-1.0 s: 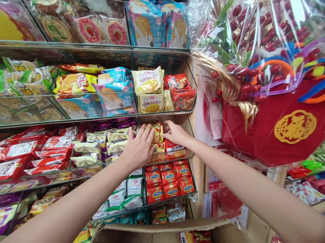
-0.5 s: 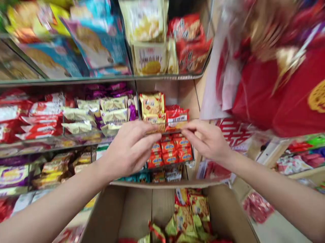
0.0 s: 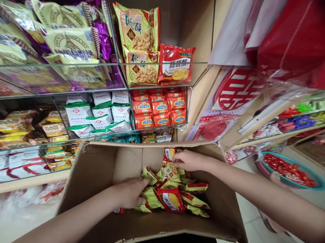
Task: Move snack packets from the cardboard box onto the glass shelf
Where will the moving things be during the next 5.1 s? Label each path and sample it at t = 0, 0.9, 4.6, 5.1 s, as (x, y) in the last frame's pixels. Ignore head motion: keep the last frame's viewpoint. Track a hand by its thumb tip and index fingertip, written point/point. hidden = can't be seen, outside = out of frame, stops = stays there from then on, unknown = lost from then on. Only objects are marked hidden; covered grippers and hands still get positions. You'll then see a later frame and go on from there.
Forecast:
yellow walnut cookie packet: (170, 173) (168, 171) hidden (134, 25)
right hand: (174, 167)/(173, 167) (174, 185)/(172, 164) unknown

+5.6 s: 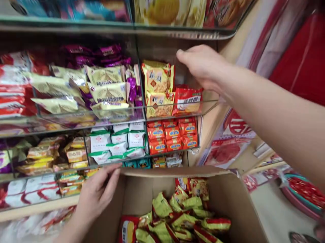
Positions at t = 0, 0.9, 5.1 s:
yellow snack packet with red edges: hidden (189, 222) (149, 62)
left hand: (118, 176)/(121, 169) (176, 222)/(190, 218) (118, 169)/(121, 164)

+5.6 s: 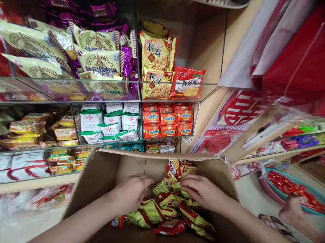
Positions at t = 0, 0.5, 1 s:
yellow snack packet with red edges: (165, 185) (172, 185) (178, 180)
left hand: (143, 186)/(155, 182) (165, 181)/(161, 183) (164, 169)/(164, 175)
right hand: (184, 189)/(180, 192) (186, 187)/(182, 189) (186, 187)/(183, 180)

